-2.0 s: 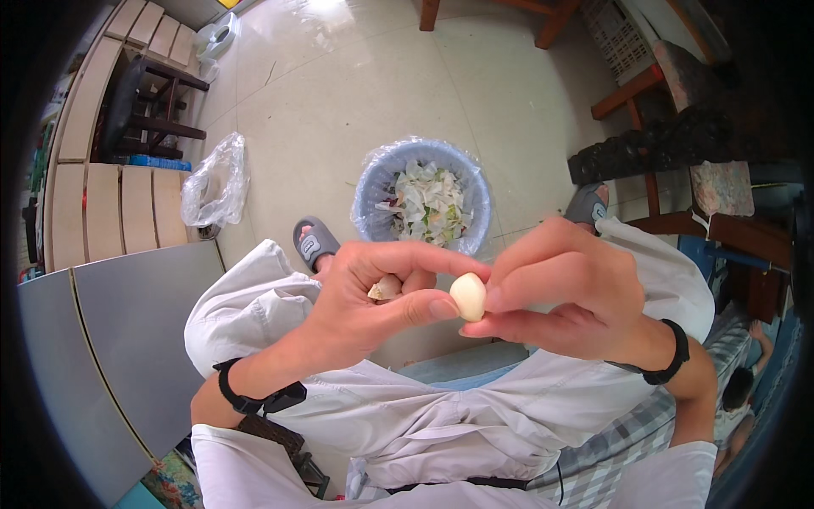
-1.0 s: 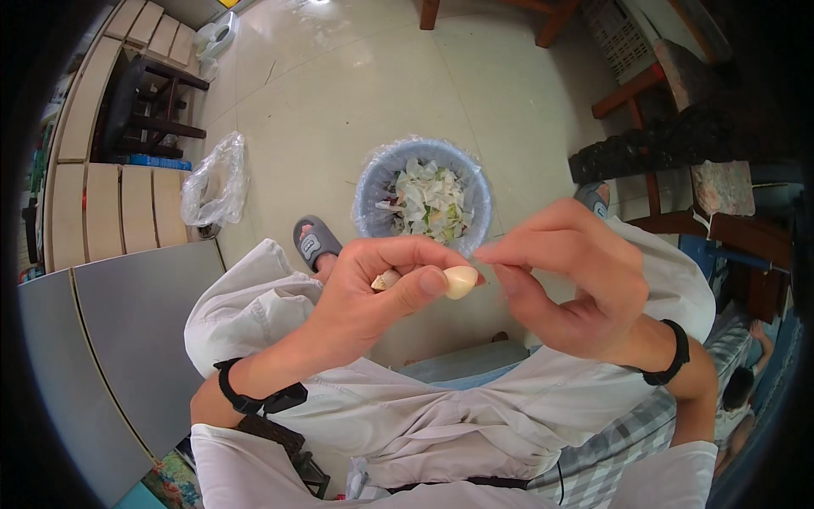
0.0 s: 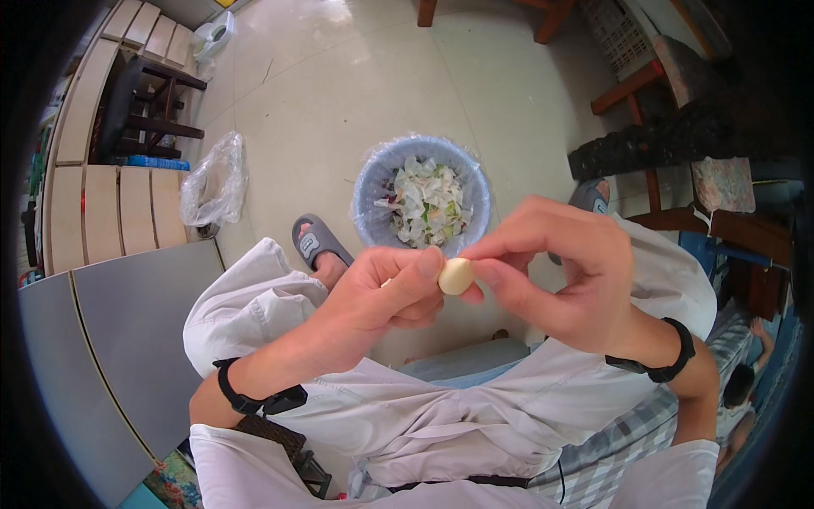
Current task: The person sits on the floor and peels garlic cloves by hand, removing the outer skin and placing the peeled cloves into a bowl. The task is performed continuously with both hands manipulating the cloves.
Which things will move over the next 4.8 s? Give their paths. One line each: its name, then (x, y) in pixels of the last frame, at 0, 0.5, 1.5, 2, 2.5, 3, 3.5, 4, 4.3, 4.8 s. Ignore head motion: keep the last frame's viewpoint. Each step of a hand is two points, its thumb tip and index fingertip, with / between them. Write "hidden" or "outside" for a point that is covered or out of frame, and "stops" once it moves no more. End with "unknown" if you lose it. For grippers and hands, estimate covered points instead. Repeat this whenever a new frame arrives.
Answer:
peeled pale yellow garlic clove: (455, 276) (454, 272) (460, 272) (455, 263) (454, 262) (463, 272) (458, 273) (471, 253) (470, 260) (474, 265)
unpeeled garlic clove: hidden hidden hidden (392, 282) (388, 277) (384, 287) (371, 294) hidden hidden hidden
left hand: (426, 242)/(468, 296) (428, 234)/(463, 311) (434, 238)/(466, 308) (448, 257)/(457, 271) (453, 281)/(426, 263) (454, 289)/(440, 259) (444, 287)/(431, 263) (446, 274)/(450, 255) (445, 254)/(466, 277) (452, 267)/(473, 281)
right hand: (485, 276)/(472, 253) (483, 250)/(473, 265) (481, 256)/(474, 265) (491, 234)/(483, 234) (480, 259)/(469, 253) (493, 235)/(485, 233) (472, 253)/(458, 261) (482, 277)/(468, 233) (476, 285)/(467, 235) (484, 292)/(498, 253)

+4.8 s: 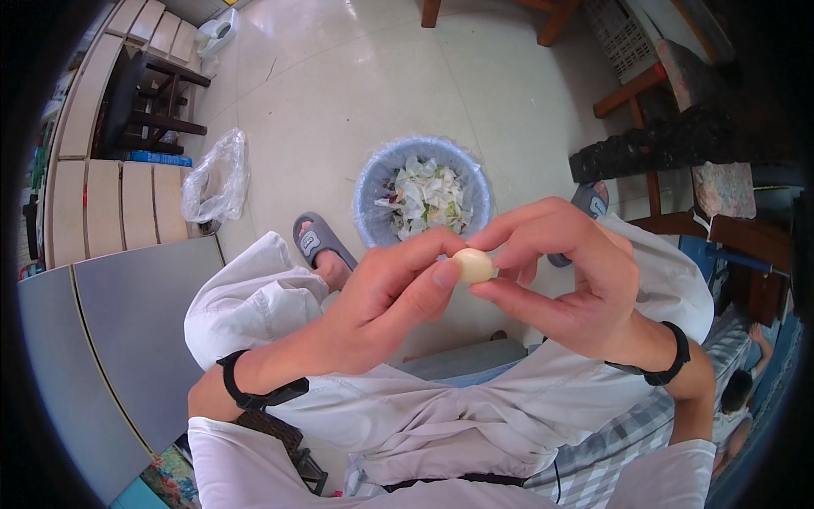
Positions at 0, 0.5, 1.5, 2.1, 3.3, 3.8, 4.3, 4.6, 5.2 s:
peeled pale yellow garlic clove: (472, 265) (471, 269) (465, 269) (463, 272) (465, 268) (465, 263) (471, 255) (466, 248) (477, 262)
left hand: (450, 266)/(471, 280) (450, 270)/(469, 280) (451, 273)/(458, 279) (446, 270)/(450, 288) (448, 267)/(449, 286) (448, 265)/(457, 275) (457, 267)/(472, 263) (449, 250)/(475, 278) (453, 249)/(473, 290)
right hand: (481, 292)/(494, 253) (480, 293)/(492, 262) (494, 269)/(476, 263) (491, 269)/(473, 269) (493, 263)/(475, 264) (493, 259)/(472, 252) (501, 245)/(472, 236) (527, 223)/(498, 222) (483, 283)/(467, 239)

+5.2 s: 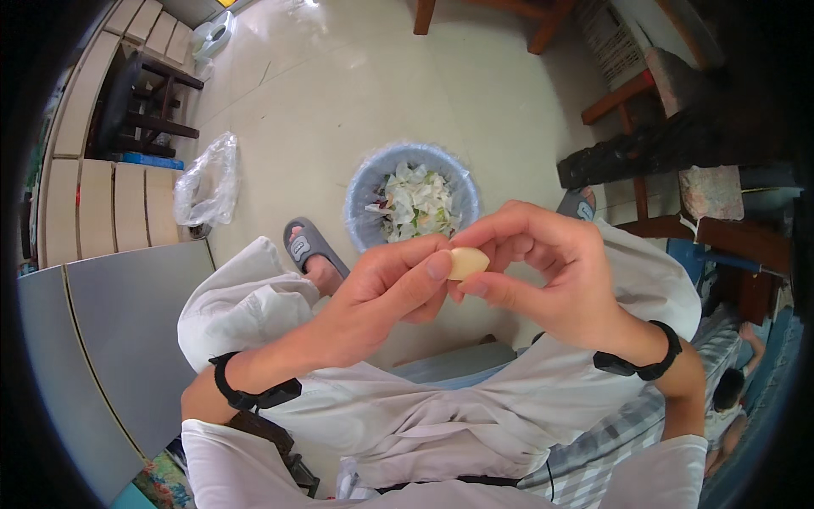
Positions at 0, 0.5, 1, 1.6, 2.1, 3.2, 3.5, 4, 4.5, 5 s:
peeled pale yellow garlic clove: (467, 262) (459, 263) (447, 264) (360, 357) (384, 338) (393, 291) (379, 284) (379, 271) (385, 268) (379, 261)
left hand: (443, 250)/(463, 290) (480, 226)/(495, 257) (413, 257)/(460, 305) (285, 343)/(380, 389) (318, 327)/(380, 368) (331, 267)/(401, 323) (332, 256)/(392, 318) (339, 264)/(392, 320) (341, 259)/(407, 310) (327, 239)/(387, 320)
right hand: (472, 282)/(457, 240) (500, 219)/(469, 223) (493, 238)/(392, 213) (392, 366)/(313, 298) (406, 349)/(390, 327) (402, 318)/(399, 301) (370, 310)/(378, 277) (392, 296)/(363, 203) (414, 280)/(364, 218) (399, 276)/(351, 223)

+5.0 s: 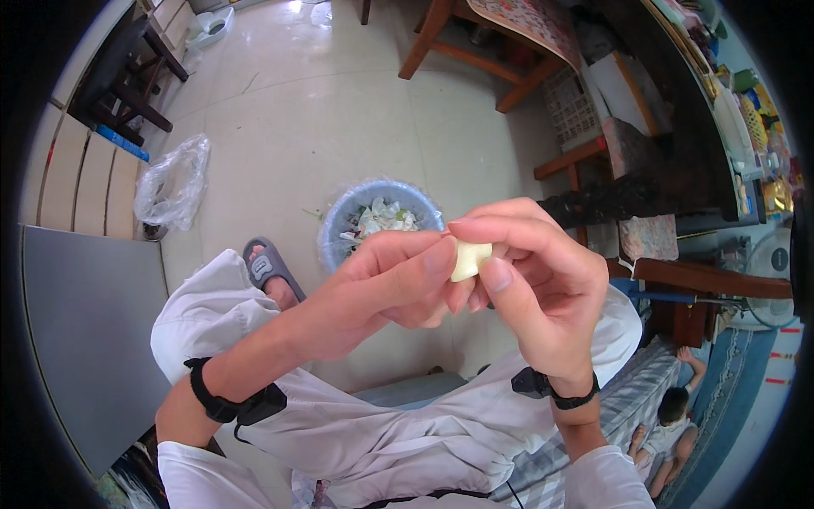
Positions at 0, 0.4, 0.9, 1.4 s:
peeled pale yellow garlic clove: (469, 258) (468, 260) (458, 238) (454, 235)
left hand: (435, 237)/(449, 310) (453, 232)/(450, 323) (439, 218)/(438, 302) (423, 205)/(419, 287)
right hand: (481, 269)/(462, 228) (479, 252)/(467, 237) (488, 233)/(474, 224) (464, 250)/(462, 227)

